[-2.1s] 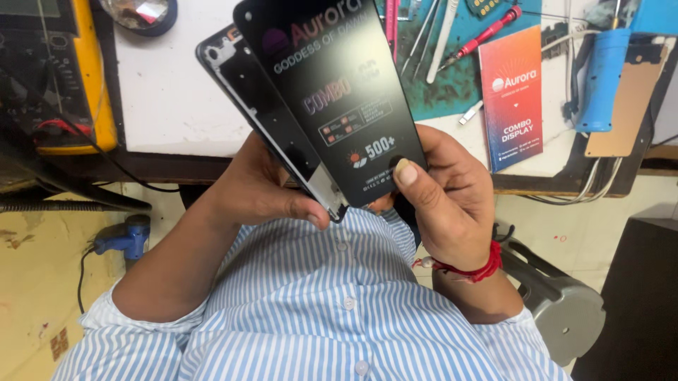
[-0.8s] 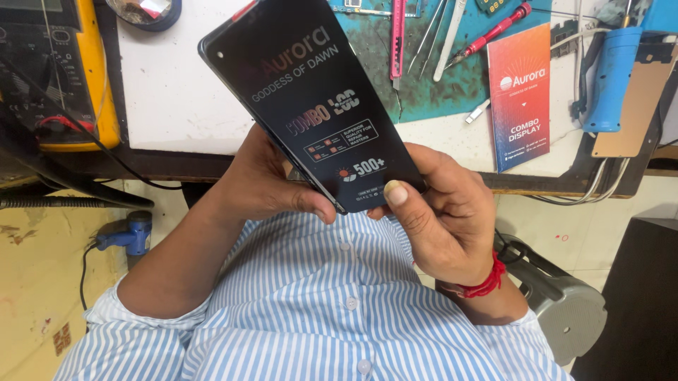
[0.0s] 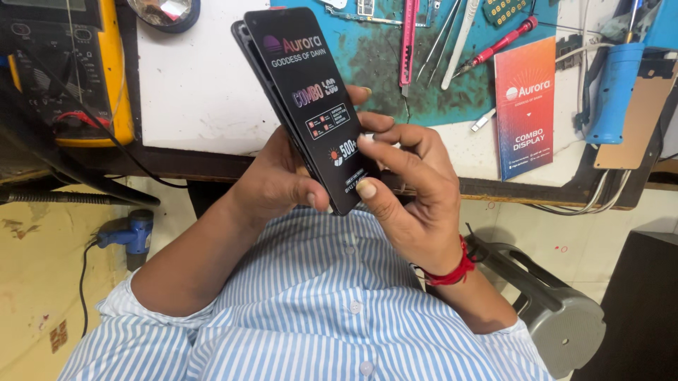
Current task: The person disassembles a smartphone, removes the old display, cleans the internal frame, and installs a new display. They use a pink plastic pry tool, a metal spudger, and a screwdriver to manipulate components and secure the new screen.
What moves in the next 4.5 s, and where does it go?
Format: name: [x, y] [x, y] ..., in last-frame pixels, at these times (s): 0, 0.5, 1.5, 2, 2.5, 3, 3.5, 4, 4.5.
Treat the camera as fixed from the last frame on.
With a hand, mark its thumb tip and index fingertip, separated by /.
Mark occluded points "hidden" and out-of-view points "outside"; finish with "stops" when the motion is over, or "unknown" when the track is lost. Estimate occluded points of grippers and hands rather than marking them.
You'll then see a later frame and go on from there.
smartphone body with exposed battery: [291, 119] [310, 130] [339, 172] [311, 101] [317, 103] [311, 103] [323, 122] stops
Aurora replacement display panel: [316, 108] [328, 121] [353, 167] [316, 99] hidden hidden hidden hidden hidden
left hand: [320, 202]/[356, 90] [328, 199]/[364, 111] [339, 246]/[373, 171] [351, 152]/[340, 101] [351, 190]/[360, 96] [282, 124]/[330, 86] [286, 145]/[342, 118] [286, 145]/[345, 118] [288, 139]/[347, 117]
right hand: [361, 186]/[366, 143] [357, 212]/[348, 196] [336, 274]/[349, 170] [367, 170]/[369, 146] [398, 153]/[376, 130] [362, 169]/[378, 148] [357, 199]/[375, 157] [357, 200]/[374, 164] [361, 201]/[375, 169]

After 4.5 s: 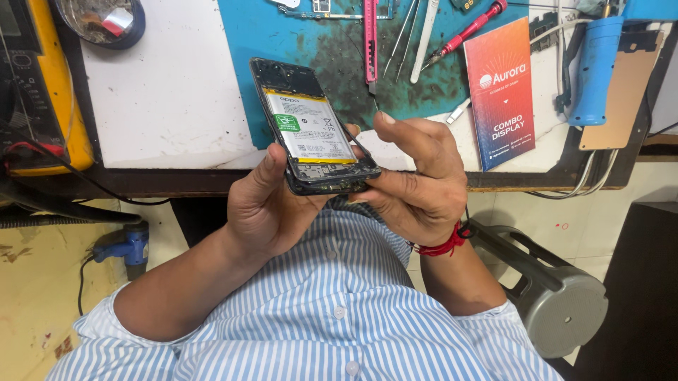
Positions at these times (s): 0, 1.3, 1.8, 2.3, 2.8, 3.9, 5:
smartphone body with exposed battery: [310, 127] [309, 132] [306, 127] [305, 128] [312, 113] [327, 82] [335, 148]
Aurora replacement display panel: hidden hidden hidden hidden hidden [327, 86] [335, 151]
left hand: [272, 147]/[331, 118] [266, 150]/[331, 136] [257, 143]/[331, 130] [273, 218]/[265, 154] [317, 153]/[330, 142] [293, 90]/[275, 42] [294, 159]/[302, 138]
right hand: [353, 203]/[363, 169] [335, 210]/[359, 180] [335, 206]/[357, 184] [350, 175]/[356, 147] [364, 153]/[365, 127] [339, 89]/[345, 53] [372, 164]/[387, 128]

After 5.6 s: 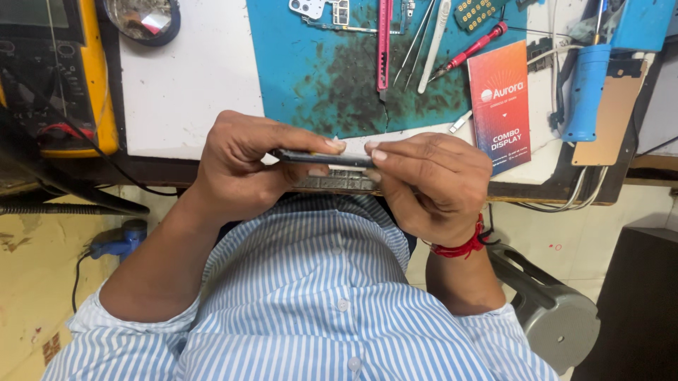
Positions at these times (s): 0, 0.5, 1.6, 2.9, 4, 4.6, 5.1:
smartphone body with exposed battery: [339, 159] [334, 150] [307, 101] outside outside outside outside
Aurora replacement display panel: [339, 162] [334, 153] [307, 101] outside outside outside outside
left hand: [316, 165]/[327, 148] [325, 156]/[334, 141] [300, 94]/[316, 87] outside outside outside outside
right hand: [373, 168]/[378, 154] [366, 161]/[369, 141] [345, 162]/[372, 136] outside [364, 42]/[361, 11] [419, 7]/outside [379, 57]/outside

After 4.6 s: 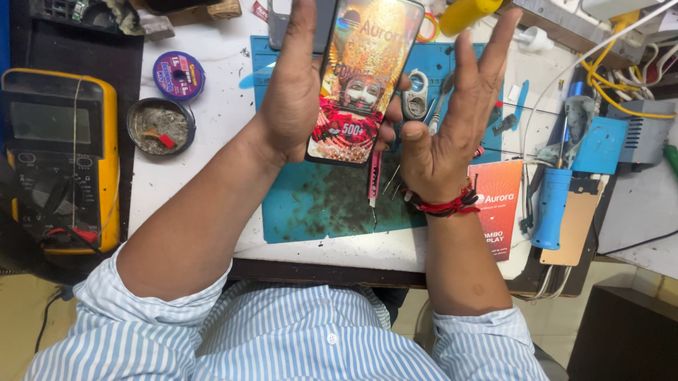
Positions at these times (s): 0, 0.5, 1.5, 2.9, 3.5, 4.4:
smartphone body with exposed battery: [362, 79] [355, 71] [356, 74] [365, 80] [350, 67] [305, 50]
Aurora replacement display panel: [362, 79] [355, 71] [356, 74] [365, 80] [350, 67] [305, 50]
left hand: outside/[405, 64] outside/[387, 51] outside/[399, 57] [286, 23]/[402, 44] [253, 8]/[377, 33] [196, 11]/[332, 16]
right hand: [411, 128]/[459, 46] [373, 163]/[400, 84] [358, 140]/[418, 76] [375, 134]/[413, 73] [337, 177]/[363, 123] [319, 190]/[343, 117]

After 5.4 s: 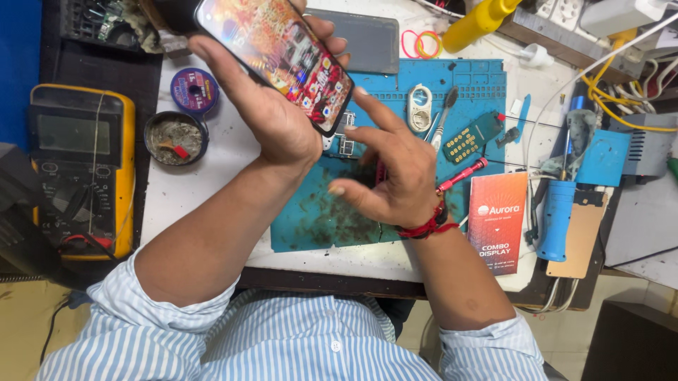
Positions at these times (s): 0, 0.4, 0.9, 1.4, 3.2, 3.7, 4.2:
smartphone body with exposed battery: [278, 55] [282, 61] [280, 60] [280, 59] [348, 81] [214, 28] [267, 213]
Aurora replacement display panel: [278, 55] [282, 61] [280, 60] [280, 59] [348, 81] [214, 28] [267, 213]
orange and blue Aurora display box: [496, 223] [496, 223] [496, 223] [496, 223] [496, 216] [348, 261] [351, 259]
left hand: [186, 50]/[294, 19] [195, 58]/[297, 26] [195, 57]/[297, 26] [192, 53]/[300, 26] [339, 13]/[375, 27] outside [264, 202]/[284, 174]
right hand: [326, 183]/[352, 127] [331, 199]/[344, 123] [336, 219]/[334, 146] [333, 200]/[343, 119] [466, 225]/[516, 214] [355, 248]/[355, 227] [339, 241]/[336, 210]

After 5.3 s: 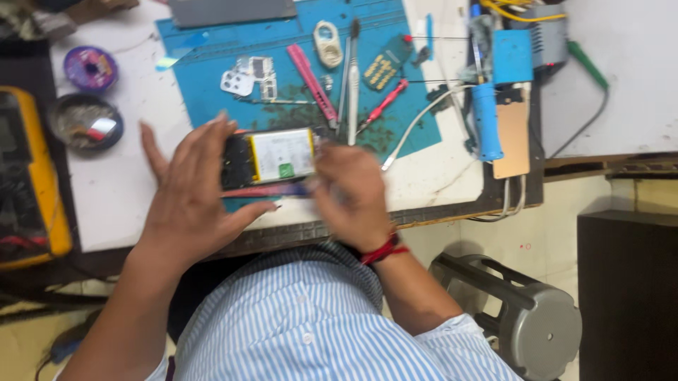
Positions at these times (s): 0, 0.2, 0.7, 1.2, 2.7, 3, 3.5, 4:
red precision screwdriver: [382, 106] [384, 105] [424, 101] [382, 107] [342, 160] [323, 178] [364, 155] [364, 154]
left hand: [271, 211]/[218, 117] [280, 201]/[245, 118] [276, 194]/[250, 133] [303, 183]/[290, 160] [291, 178]/[282, 177] [294, 180]/[285, 176] [308, 191]/[294, 177] [310, 192]/[299, 179]
right hand: [321, 171]/[326, 151] [382, 105]/[407, 96] [428, 94]/[427, 81] [395, 102]/[409, 90] [353, 161]/[386, 133] [334, 179]/[356, 158] [375, 162]/[404, 138] [375, 157]/[395, 133]

